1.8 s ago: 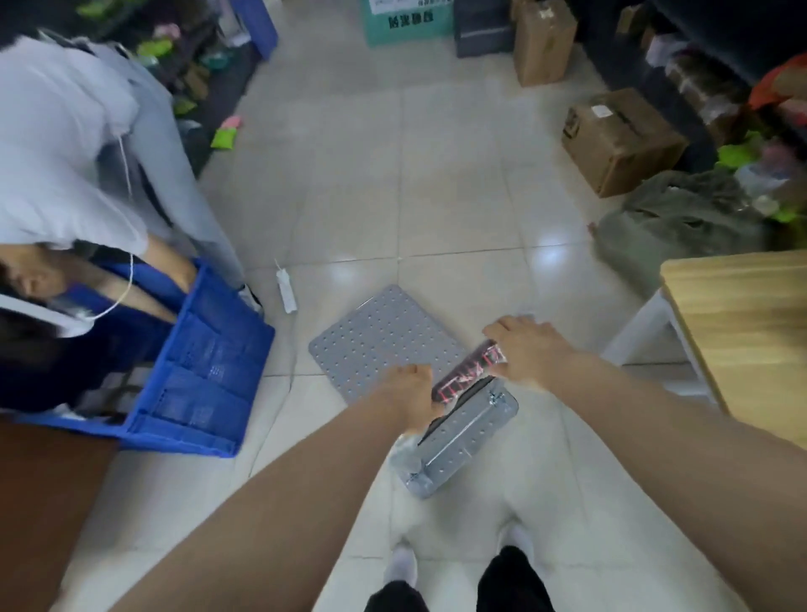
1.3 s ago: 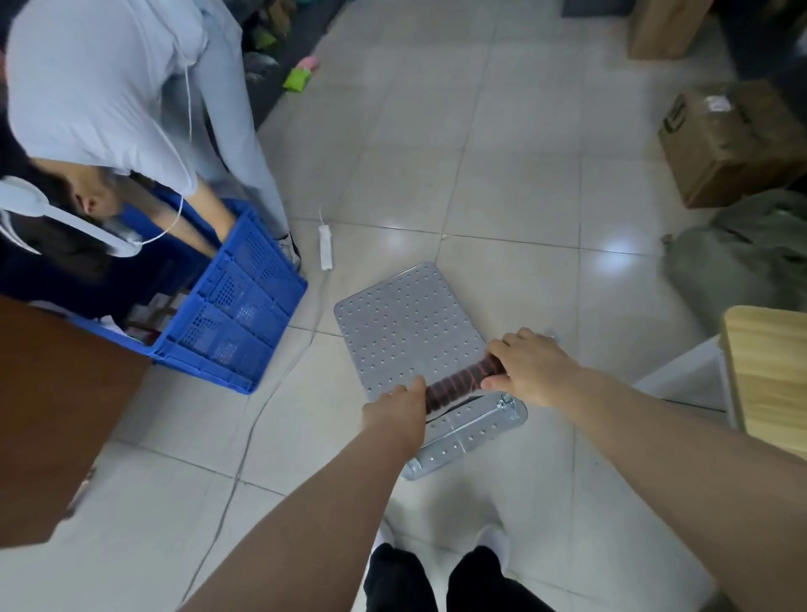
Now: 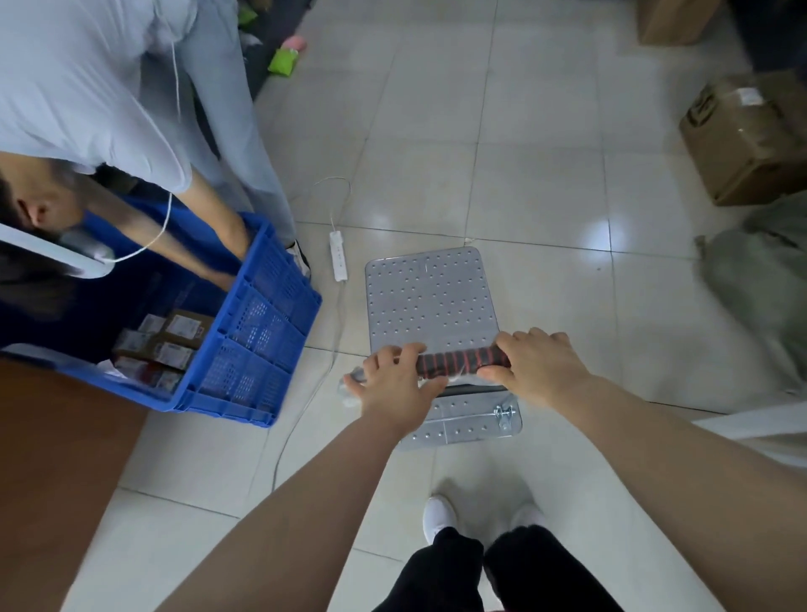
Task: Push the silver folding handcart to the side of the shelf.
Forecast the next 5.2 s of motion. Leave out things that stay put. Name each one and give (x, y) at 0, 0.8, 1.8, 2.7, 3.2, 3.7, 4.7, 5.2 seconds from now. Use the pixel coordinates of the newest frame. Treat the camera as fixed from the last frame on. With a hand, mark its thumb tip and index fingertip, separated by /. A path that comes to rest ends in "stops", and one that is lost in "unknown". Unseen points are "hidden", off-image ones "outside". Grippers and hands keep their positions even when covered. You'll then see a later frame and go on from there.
silver folding handcart: (441, 350) (483, 248) (483, 104) (500, 19) outside outside outside outside
left hand: (443, 376)/(424, 349) (468, 245)/(457, 238) (459, 102)/(456, 97) (492, 15)/(486, 16) outside outside outside outside
right hand: (477, 368)/(502, 357) (505, 243)/(526, 246) (505, 91)/(513, 95) (527, 5)/(532, 8) outside outside outside outside

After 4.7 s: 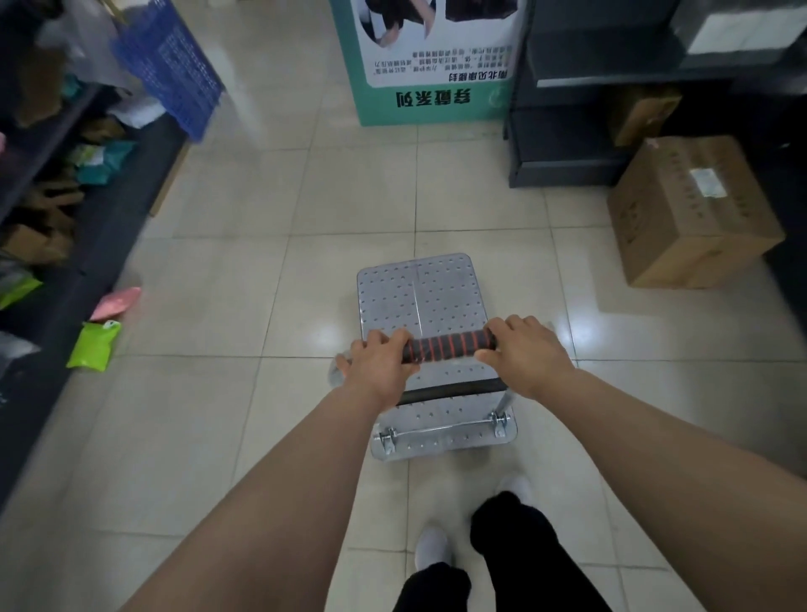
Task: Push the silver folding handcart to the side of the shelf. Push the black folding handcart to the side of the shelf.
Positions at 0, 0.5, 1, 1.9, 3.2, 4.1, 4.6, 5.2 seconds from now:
silver folding handcart: (434, 356) (471, 226) (450, 160) (416, 45) (399, 16) hidden hidden hidden
left hand: (415, 360)/(411, 347) (456, 232)/(447, 222) (436, 156)/(430, 152) (411, 54)/(404, 53) (385, 33)/(371, 36) (497, 224)/(482, 258) (803, 579)/outside outside
right hand: (475, 346)/(488, 334) (503, 213)/(510, 205) (475, 141)/(482, 140) (441, 39)/(447, 40) (403, 18)/(397, 18) (465, 184)/(439, 200) (677, 502)/(633, 529) outside

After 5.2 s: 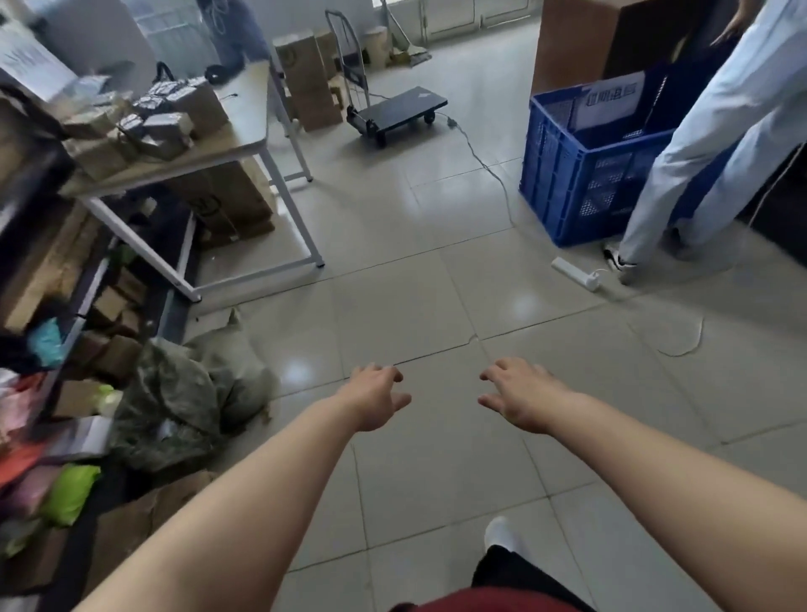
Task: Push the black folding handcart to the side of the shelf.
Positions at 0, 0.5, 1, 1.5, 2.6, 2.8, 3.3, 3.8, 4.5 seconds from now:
black folding handcart: (388, 109) (388, 109) (388, 109) (388, 109) (388, 109) (388, 109) (345, 10) stops
left hand: (408, 393)/(396, 375) (389, 231)/(380, 229) (358, 127)/(351, 132) (355, 65)/(349, 71) (319, 18)/(315, 21) (319, 7)/(315, 11) outside/(323, 2) (328, 7)/(334, 3) (333, 12)/(334, 16)
right hand: (478, 394)/(483, 372) (440, 235)/(444, 231) (400, 127)/(407, 129) (385, 64)/(390, 66) (340, 14)/(345, 17) (339, 4)/(345, 7) (339, 3)/(346, 6) (338, 9)/(342, 13) (339, 10)/(344, 15)

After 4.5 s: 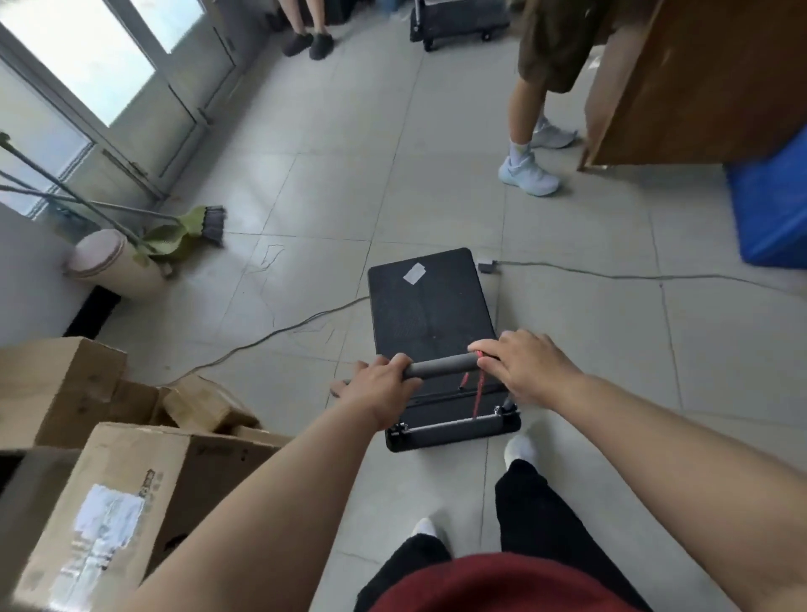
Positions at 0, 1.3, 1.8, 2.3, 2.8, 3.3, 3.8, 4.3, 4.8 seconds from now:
black folding handcart: (439, 351) (609, 553) (637, 469) (741, 434) outside outside outside outside outside
left hand: (414, 376)/(408, 377) (568, 536)/(570, 525) (616, 459)/(626, 457) (712, 412)/(717, 403) outside outside outside outside outside
right hand: (478, 355)/(469, 345) outside/(667, 581) (691, 575)/(703, 540) outside outside outside outside outside outside

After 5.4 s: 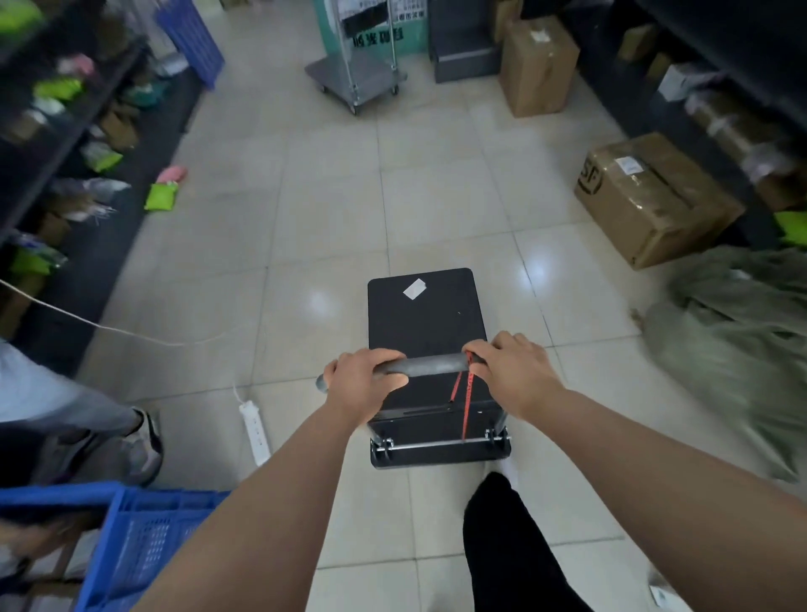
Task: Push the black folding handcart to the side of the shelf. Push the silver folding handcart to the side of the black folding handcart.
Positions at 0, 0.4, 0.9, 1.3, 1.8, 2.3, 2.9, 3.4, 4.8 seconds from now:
black folding handcart: (435, 366) (427, 302) (415, 237) (404, 201) (390, 163) (367, 132) (338, 116) (332, 103) (328, 81)
left hand: (399, 371)/(405, 359) (392, 256)/(394, 250) (377, 155)/(381, 155) (362, 104)/(367, 107) (360, 60)/(361, 63) (336, 31)/(337, 33) (314, 13)/(314, 16) outside/(316, 1) outside
right hand: (475, 360)/(469, 354) (456, 246)/(451, 245) (428, 150)/(425, 151) (406, 103)/(404, 105) (394, 56)/(392, 59) (366, 24)/(364, 27) (338, 0)/(335, 5) outside outside

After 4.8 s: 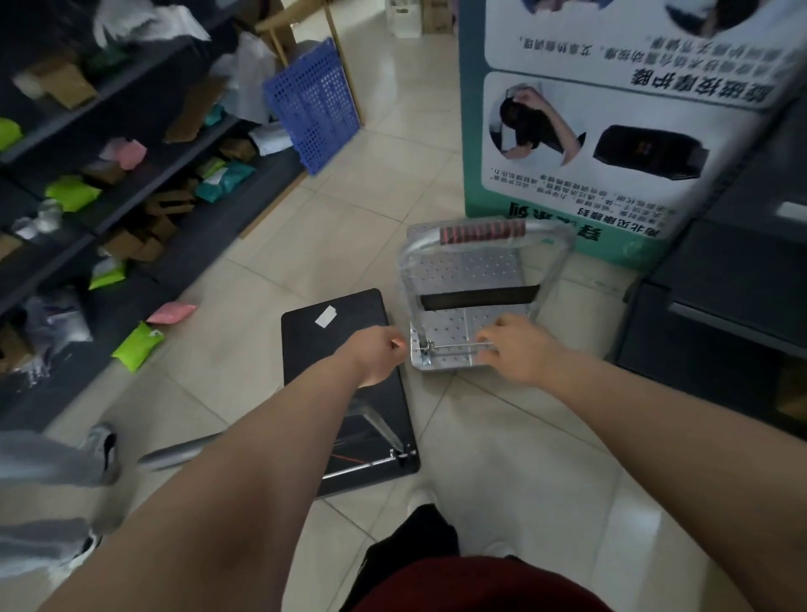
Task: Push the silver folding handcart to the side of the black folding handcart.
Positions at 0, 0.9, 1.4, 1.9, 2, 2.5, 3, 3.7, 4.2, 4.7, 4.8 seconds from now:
silver folding handcart: (469, 290) (469, 293) (470, 295) (479, 322) (483, 329) (509, 349) (535, 362) (541, 328) (553, 314) stops
left hand: (403, 350)/(404, 349) (441, 239)/(438, 217) (445, 255)/(447, 243) (470, 307)/(479, 288) (478, 320)/(490, 294) (502, 342)/(516, 319) (520, 314)/(532, 309) (515, 240)/(530, 242) (536, 219)/(552, 222) (542, 212)/(555, 212) (541, 215)/(554, 213)
right hand: (478, 347)/(478, 340) (513, 227)/(518, 218) (518, 234)/(525, 236) (559, 281)/(561, 282) (571, 293)/(573, 291) (608, 334)/(612, 328) (631, 329)/(634, 327) (611, 260)/(615, 265) (631, 240)/(635, 244) (641, 231)/(641, 228) (638, 234)/(644, 225)

